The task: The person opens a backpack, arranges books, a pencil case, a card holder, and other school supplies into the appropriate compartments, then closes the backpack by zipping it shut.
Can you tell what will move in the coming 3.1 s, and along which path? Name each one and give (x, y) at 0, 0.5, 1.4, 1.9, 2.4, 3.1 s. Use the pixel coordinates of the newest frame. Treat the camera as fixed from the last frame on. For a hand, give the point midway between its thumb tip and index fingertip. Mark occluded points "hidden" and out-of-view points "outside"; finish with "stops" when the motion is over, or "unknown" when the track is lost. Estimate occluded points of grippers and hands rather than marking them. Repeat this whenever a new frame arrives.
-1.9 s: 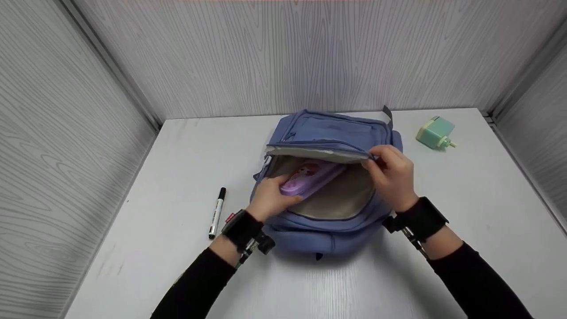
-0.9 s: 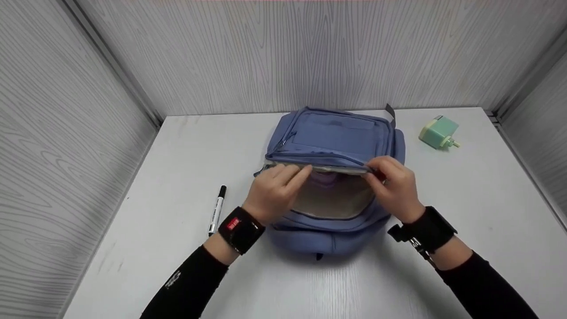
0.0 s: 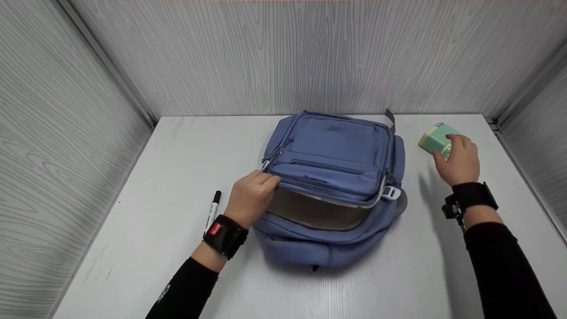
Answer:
green pencil sharpener: (439, 140) (438, 138) (431, 169) (429, 195) (430, 211) (353, 219)
left hand: (273, 175) (272, 180) (273, 183) (274, 178) (279, 150) (279, 148)
right hand: (436, 140) (429, 146) (433, 171) (428, 194) (430, 206) (357, 212)

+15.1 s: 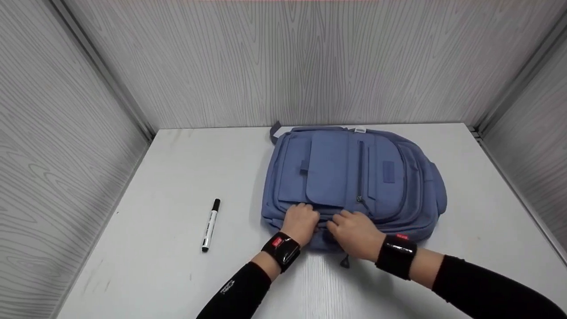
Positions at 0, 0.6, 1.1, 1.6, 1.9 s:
right hand: (333, 222) (323, 220) (350, 225) (388, 219) (403, 213)

